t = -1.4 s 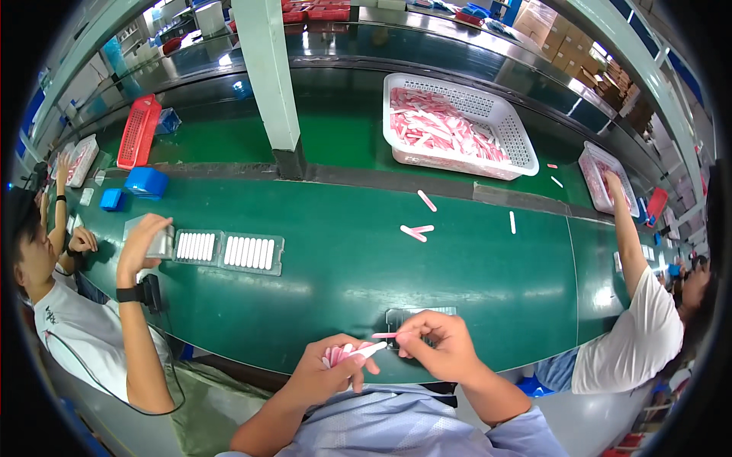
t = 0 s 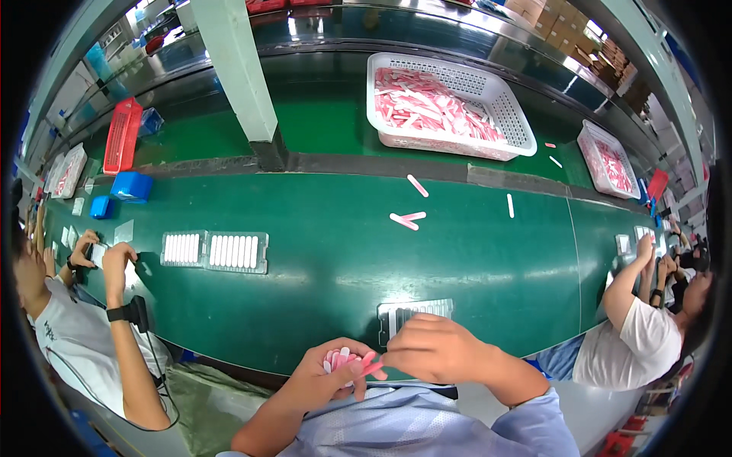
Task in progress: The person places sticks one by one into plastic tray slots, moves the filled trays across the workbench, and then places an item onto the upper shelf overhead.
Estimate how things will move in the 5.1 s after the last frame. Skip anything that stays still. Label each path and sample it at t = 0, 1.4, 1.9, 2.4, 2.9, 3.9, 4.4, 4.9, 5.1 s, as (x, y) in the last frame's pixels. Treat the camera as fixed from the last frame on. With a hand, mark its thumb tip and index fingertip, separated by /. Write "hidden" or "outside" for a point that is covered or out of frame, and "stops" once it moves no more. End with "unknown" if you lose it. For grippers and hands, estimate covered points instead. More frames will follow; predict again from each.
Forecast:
bunch of pink and white sticks: (345, 361) (341, 356) (345, 356) (345, 353) (344, 356) (337, 353) (321, 346) (324, 354) (326, 355)
pink and white stick: (373, 368) (407, 329) (403, 326) stops
pink and white stick: hidden hidden hidden hidden (416, 316) (413, 310) (424, 301) (435, 309) (431, 308)
left hand: (366, 369)/(371, 354) (365, 351)/(369, 348) (368, 352)/(372, 345) (371, 347)/(371, 348) (373, 354)/(372, 351) (366, 362)/(365, 346) (343, 352)/(344, 325) (341, 353)/(351, 331) (343, 357)/(353, 335)
right hand: (399, 363)/(388, 358) (422, 322)/(420, 320) (387, 345)/(385, 326) (414, 323)/(407, 306) (432, 315)/(429, 311) (433, 310)/(430, 312) (444, 297)/(443, 303) (447, 304)/(447, 307) (444, 319)/(448, 319)

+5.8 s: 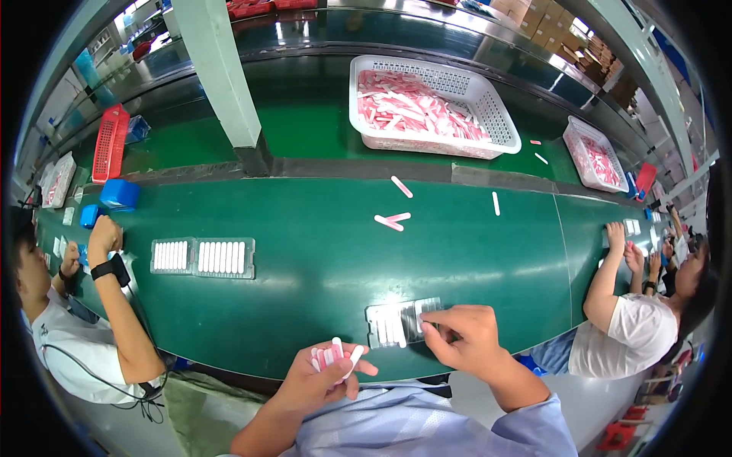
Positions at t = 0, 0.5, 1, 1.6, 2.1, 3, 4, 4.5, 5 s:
bunch of pink and white sticks: (332, 358) (333, 357) (351, 364) (391, 357) (394, 352) (360, 349) (351, 349) (340, 347) (337, 350)
pink and white stick: hidden (417, 322) (432, 311) (408, 319) stops
pink and white stick: hidden hidden hidden hidden hidden hidden (369, 342) (357, 339) (353, 343)
left hand: (350, 360)/(363, 350) (363, 364)/(361, 353) (376, 364)/(371, 359) (399, 363)/(406, 329) (398, 358)/(402, 328) (391, 354)/(388, 328) (367, 355)/(379, 339) (357, 353)/(365, 337) (351, 356)/(360, 341)
right hand: (423, 329)/(422, 321) (435, 316)/(430, 312) (444, 322)/(441, 305) (428, 339)/(429, 324) (425, 349)/(430, 327) (423, 343)/(431, 319) (417, 338)/(416, 331) (431, 327)/(432, 323) (430, 326)/(436, 323)

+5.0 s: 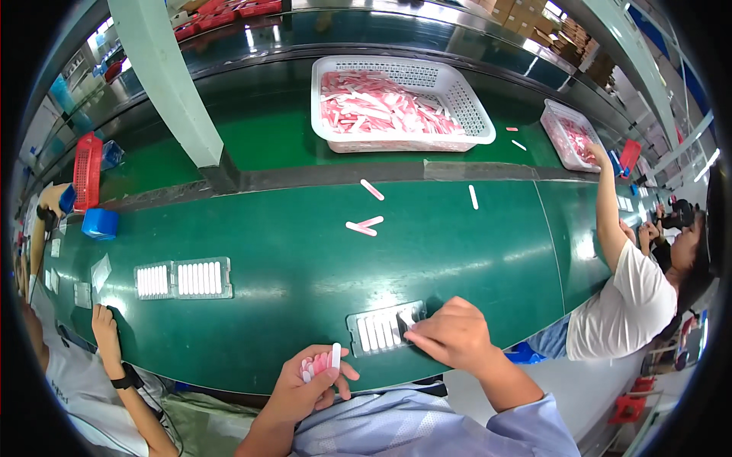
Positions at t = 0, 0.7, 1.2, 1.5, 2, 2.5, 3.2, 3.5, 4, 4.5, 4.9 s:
bunch of pink and white sticks: (320, 363) (352, 375) (356, 373) (357, 373) (329, 363) (330, 365) (296, 368) (282, 347) (296, 354) (296, 356) (286, 352)
clear slotted plastic tray: (387, 328) (387, 328) (387, 328) (387, 328) (387, 328) (387, 328) (387, 330) (359, 305) (260, 277) (256, 280) (227, 284)
pink and white stick: (336, 355) (370, 375) (376, 371) (384, 370) (419, 324) (432, 323) hidden hidden hidden hidden hidden
left hand: (336, 368)/(343, 352) (369, 380)/(380, 363) (372, 380)/(382, 367) (371, 376)/(379, 368) (346, 362)/(353, 359) (344, 365)/(352, 360) (315, 367)/(321, 362) (298, 345)/(305, 337) (309, 355)/(320, 345) (312, 357)/(322, 347) (302, 352)/(311, 342)
right hand: (413, 332)/(418, 328) (380, 369)/(375, 360) (397, 364)/(394, 358) (387, 376)/(382, 366) (438, 331)/(434, 323) (445, 323)/(448, 319) (417, 348)/(408, 304) (389, 327)/(391, 279) (290, 299)/(276, 253) (276, 301)/(262, 254) (246, 307)/(230, 251)

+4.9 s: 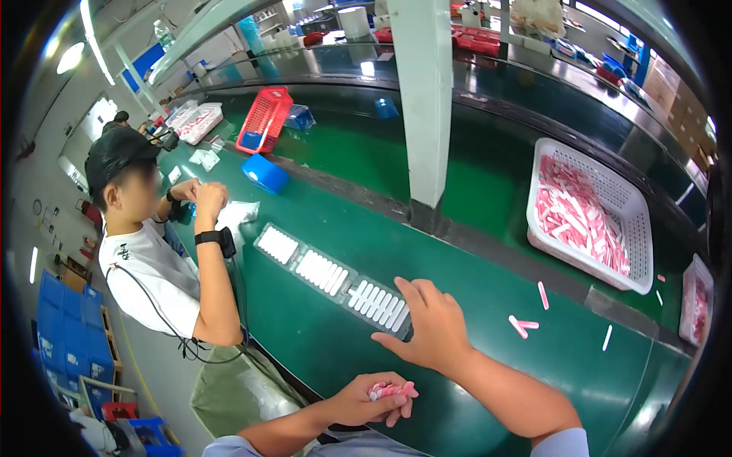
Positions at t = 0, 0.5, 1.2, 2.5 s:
bunch of pink and white sticks: (391, 391) (383, 358) (386, 376) (367, 352)
left hand: (405, 399)/(417, 395) (396, 363)/(405, 368) (395, 362)/(410, 355) (395, 356)/(401, 341)
right hand: (384, 336)/(403, 285) (392, 405)/(394, 338) (380, 381)/(371, 363) (383, 375)/(372, 344)

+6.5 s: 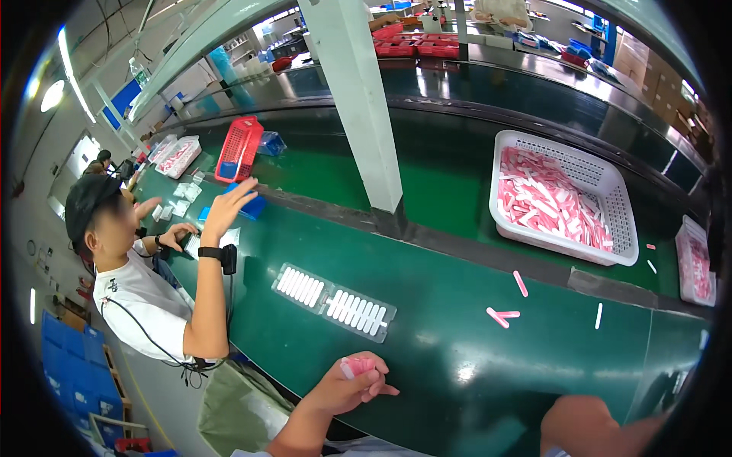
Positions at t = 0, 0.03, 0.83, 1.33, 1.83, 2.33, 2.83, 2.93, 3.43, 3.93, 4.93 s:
bunch of pink and white sticks: (357, 367) (357, 367) (344, 365) (345, 365) (367, 367) (366, 371) (355, 373) (393, 383) (264, 416) (309, 397) (298, 374)
left hand: (378, 372)/(389, 369) (378, 372)/(388, 369) (362, 368)/(367, 367) (362, 370)/(366, 368) (390, 373)/(396, 369) (391, 377)/(395, 376) (378, 367)/(377, 363) (410, 379)/(411, 376) (268, 403)/(296, 402) (321, 385)/(345, 380) (314, 364)/(325, 365)

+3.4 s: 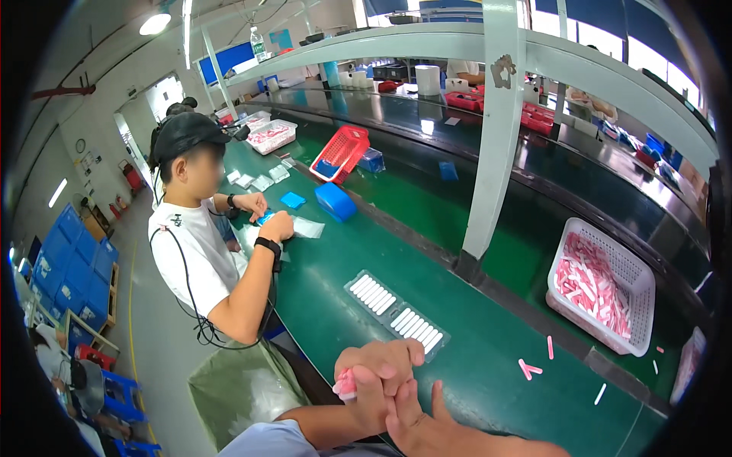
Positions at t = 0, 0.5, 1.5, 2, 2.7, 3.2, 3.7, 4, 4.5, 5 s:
bunch of pink and white sticks: (345, 385) (377, 382) (341, 367) (340, 328) (386, 358) (349, 346) (416, 405) (410, 401) (412, 405) (405, 406)
clear slotted plastic tray: hidden hidden (339, 253) (339, 253) (342, 252) (420, 370) (472, 439) (468, 433) stops
white label sheet: hidden hidden hidden hidden hidden (586, 380) (586, 380) (586, 380) (586, 380) (576, 349)
left hand: (356, 374)/(385, 377) (396, 371)/(413, 374) (362, 361)/(370, 365) (357, 322)/(357, 320) (391, 352)/(393, 348) (370, 337)/(371, 338) (424, 419)/(434, 410) (420, 414)/(433, 401) (422, 416)/(435, 405) (421, 418)/(431, 408)
right hand: outside/(384, 427) outside/(362, 437) (476, 419)/(494, 412) (451, 409)/(464, 398) (353, 272)/(368, 231) (446, 408)/(469, 352) outside/(495, 433) (452, 454)/(473, 421) (553, 398)/(581, 379) (548, 365)/(566, 351)

